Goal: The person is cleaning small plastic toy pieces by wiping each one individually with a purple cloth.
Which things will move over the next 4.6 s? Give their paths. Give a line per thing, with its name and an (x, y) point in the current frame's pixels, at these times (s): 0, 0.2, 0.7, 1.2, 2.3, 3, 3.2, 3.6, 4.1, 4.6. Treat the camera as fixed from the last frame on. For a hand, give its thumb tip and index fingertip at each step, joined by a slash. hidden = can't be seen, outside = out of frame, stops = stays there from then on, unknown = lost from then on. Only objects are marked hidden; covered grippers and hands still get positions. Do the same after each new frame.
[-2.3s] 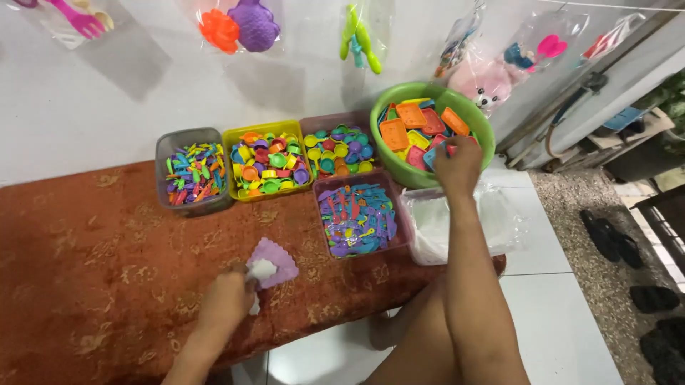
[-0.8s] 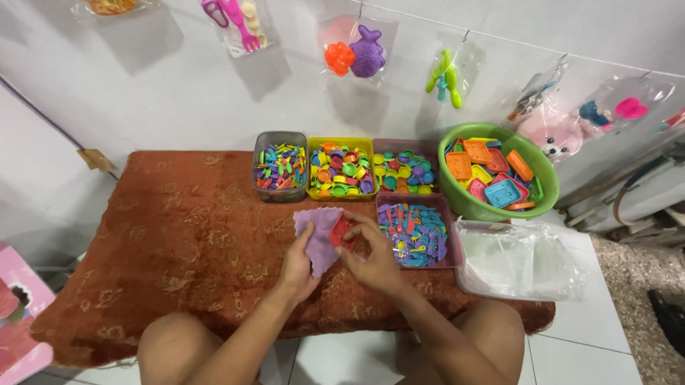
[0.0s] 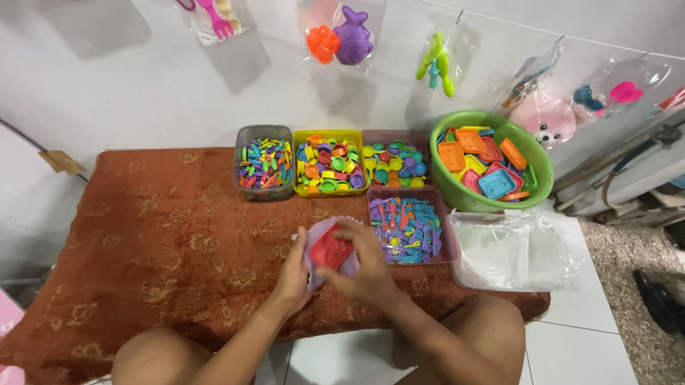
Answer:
red toy stove: (331, 249) (342, 238) (326, 252) (335, 250) (313, 229) (310, 228) (312, 229) (314, 243) (300, 243) (301, 238)
left hand: (302, 230)/(331, 225) (299, 228)/(329, 223) (334, 244)/(326, 235) (338, 245)/(292, 217) (311, 246)/(318, 219) (303, 226)/(323, 226) (304, 229)/(325, 239) (312, 228)/(334, 242) (289, 226)/(308, 241) (315, 250)/(311, 229)
right hand: (315, 274)/(333, 237) (326, 258)/(346, 223) (346, 256)/(356, 213) (342, 244)/(345, 239) (312, 293)/(323, 233) (303, 315)/(311, 250) (308, 297)/(318, 237) (308, 283)/(322, 228) (299, 306)/(307, 242) (296, 305)/(307, 243)

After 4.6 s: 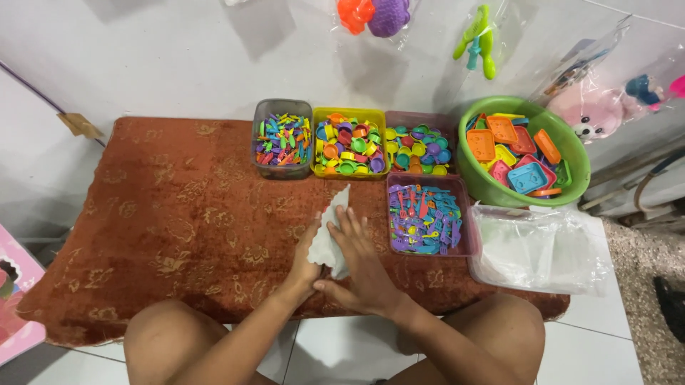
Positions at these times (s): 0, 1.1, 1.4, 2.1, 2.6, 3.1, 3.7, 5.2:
purple and white cloth: (330, 233) (334, 229) (345, 227) (342, 233) (336, 235) (352, 232) (345, 226) (346, 227)
red toy stove: (319, 218) (337, 213) (342, 212) (340, 211) (339, 201) (337, 213) (342, 209) (331, 224)
left hand: (333, 231)/(330, 209) (333, 239)/(343, 229) (338, 247)/(343, 198) (335, 249)/(344, 199) (332, 251)/(336, 196) (346, 246)/(344, 245) (339, 237)/(344, 220) (335, 249)/(339, 203)
right hand: (311, 287)/(326, 224) (326, 279)/(331, 217) (346, 262)/(347, 210) (334, 268)/(345, 215) (328, 277)/(339, 222) (337, 259)/(359, 207) (325, 275)/(350, 205) (349, 244)/(345, 208)

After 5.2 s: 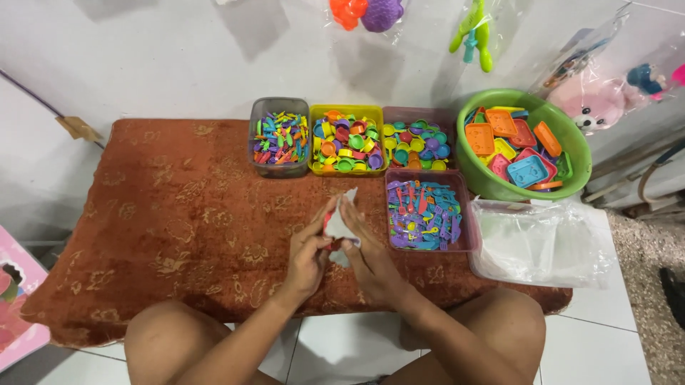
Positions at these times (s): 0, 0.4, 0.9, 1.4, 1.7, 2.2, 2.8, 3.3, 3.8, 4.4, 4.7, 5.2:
purple and white cloth: (341, 224) (332, 234) (334, 232) (329, 235) (332, 238) (333, 226) (332, 226) (342, 226) (350, 227) (356, 228) (344, 228) (342, 232)
red toy stove: (326, 220) (322, 216) (324, 212) (319, 214) (319, 214) (316, 226) (320, 247) (327, 238) (334, 229) (343, 232) (339, 231) (332, 230)
left hand: (331, 245)/(335, 199) (313, 223)/(324, 195) (319, 231)/(331, 192) (308, 219)/(326, 191) (299, 207)/(316, 190) (294, 212)/(315, 204) (320, 224)/(331, 205) (346, 243)/(347, 207) (347, 245)/(339, 197) (345, 248)/(347, 205) (337, 232)/(341, 204) (327, 219)/(344, 220)
right hand: (344, 240)/(340, 204) (334, 253)/(330, 217) (341, 247)/(332, 211) (331, 268)/(313, 233) (337, 253)/(324, 220) (338, 242)/(335, 206) (336, 244)/(328, 209) (348, 242)/(345, 203) (361, 232)/(347, 204) (362, 215)/(346, 243) (352, 239)/(345, 201) (348, 243)/(340, 212)

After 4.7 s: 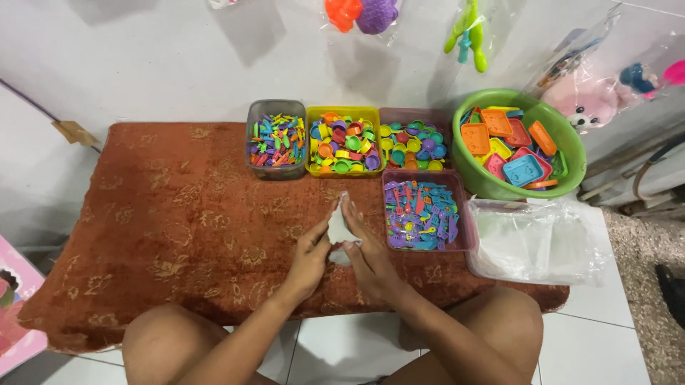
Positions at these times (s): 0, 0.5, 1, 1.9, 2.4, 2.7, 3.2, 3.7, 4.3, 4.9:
purple and white cloth: (340, 228) (338, 233) (338, 232) (332, 237) (328, 232) (321, 240) (333, 224) (348, 227) (357, 226) (355, 217)
red toy stove: (335, 232) (329, 230) (327, 231) (322, 209) (314, 207) (310, 207) (328, 249) (328, 227) (328, 215) (347, 237)
left hand: (334, 233)/(337, 205) (324, 219)/(341, 220) (320, 221)/(334, 227) (311, 210)/(320, 194) (304, 204)/(306, 189) (302, 207)/(303, 194) (321, 221)/(341, 225) (341, 241)/(334, 195) (348, 247)/(346, 201) (353, 265)/(340, 202)
right hand: (348, 239)/(341, 202) (345, 243)/(336, 212) (346, 244)/(337, 210) (335, 255)/(326, 222) (334, 252)/(322, 218) (321, 271)/(316, 232) (338, 239)/(332, 204) (356, 238)/(342, 210) (358, 238)/(353, 205) (367, 223)/(353, 232)

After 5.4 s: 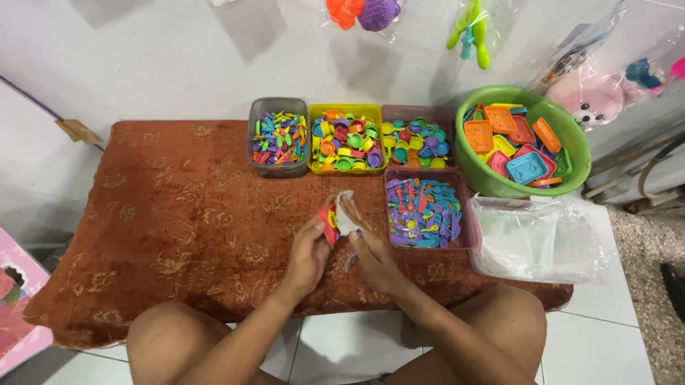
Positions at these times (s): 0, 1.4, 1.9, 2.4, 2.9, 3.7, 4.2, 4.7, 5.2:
purple and white cloth: (347, 220) (345, 243) (352, 229) (345, 222) (347, 221) (345, 220) (331, 227) (334, 228) (332, 238)
red toy stove: (329, 224) (328, 214) (339, 222) (322, 215) (331, 225) (324, 220) (311, 212) (316, 214) (322, 212)
left hand: (324, 217)/(341, 205) (331, 220)/(318, 189) (339, 225)/(336, 193) (302, 210)/(325, 187) (323, 220)/(341, 197) (308, 218)/(322, 190) (295, 209)/(307, 197) (313, 214)/(318, 194) (323, 208)/(315, 196)
right hand: (349, 223)/(328, 217) (360, 237)/(335, 217) (360, 230)/(341, 212) (352, 233)/(335, 208) (352, 224)/(336, 199) (349, 226)/(333, 203) (336, 244)/(320, 213) (341, 246)/(325, 213) (337, 244)/(331, 205)

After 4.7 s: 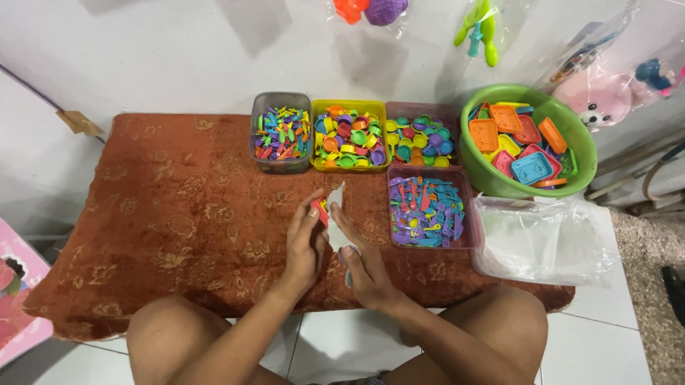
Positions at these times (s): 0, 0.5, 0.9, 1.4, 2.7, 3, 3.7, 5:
purple and white cloth: (338, 225) (336, 235) (366, 225) (342, 215) (342, 224) (343, 222) (343, 212) (352, 214)
red toy stove: (320, 211) (326, 209) (327, 215) (328, 216) (322, 205) (319, 205) (331, 213) (339, 218)
left hand: (317, 211)/(323, 191) (327, 205)/(319, 192) (315, 199)/(325, 204) (326, 205)/(330, 214) (337, 219)/(333, 207) (337, 218)/(334, 205) (328, 212)/(340, 202) (330, 208)/(348, 214)
right hand: (345, 243)/(330, 210) (341, 241)/(335, 202) (396, 199)/(375, 211) (358, 231)/(342, 225) unknown

